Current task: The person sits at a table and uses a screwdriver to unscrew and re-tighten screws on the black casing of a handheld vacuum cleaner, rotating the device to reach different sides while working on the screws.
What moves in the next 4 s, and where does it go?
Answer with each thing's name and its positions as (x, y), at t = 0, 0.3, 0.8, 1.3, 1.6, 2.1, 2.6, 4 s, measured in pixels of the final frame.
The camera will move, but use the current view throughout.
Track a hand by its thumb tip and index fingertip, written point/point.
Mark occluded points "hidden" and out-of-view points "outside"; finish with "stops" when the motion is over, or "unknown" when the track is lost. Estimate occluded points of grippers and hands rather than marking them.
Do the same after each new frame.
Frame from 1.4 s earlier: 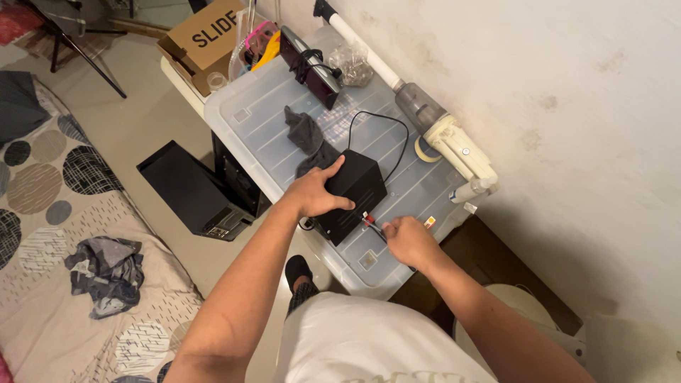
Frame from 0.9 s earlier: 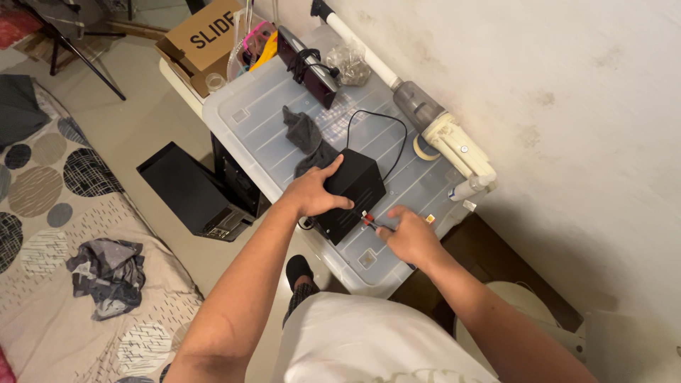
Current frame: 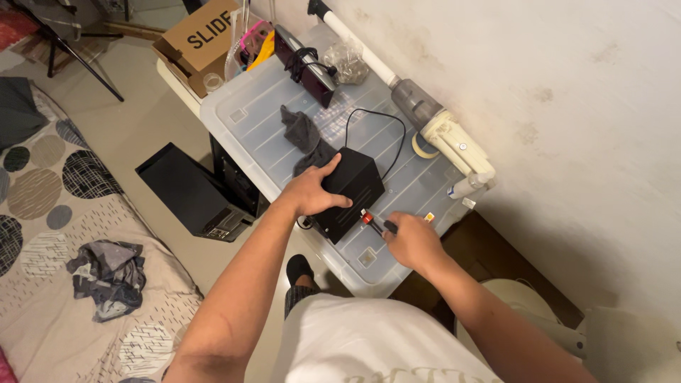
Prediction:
black-handled screwdriver: (385, 223) (384, 212) (376, 210) (381, 208) (383, 212) (363, 251) (355, 252) (359, 256)
left hand: (347, 208)/(338, 153) (347, 208)/(338, 153) (346, 209)/(336, 155) (350, 209)/(337, 154) (349, 212)/(336, 156) (351, 213)/(338, 157) (356, 216)/(343, 157) (358, 216)/(342, 159)
right hand: (385, 234)/(390, 225) (373, 221)/(377, 227) (364, 219)/(362, 223) (366, 217)/(366, 223) (367, 220)/(369, 228) (368, 261)/(365, 267) (362, 261)/(359, 269) (365, 257)/(358, 269)

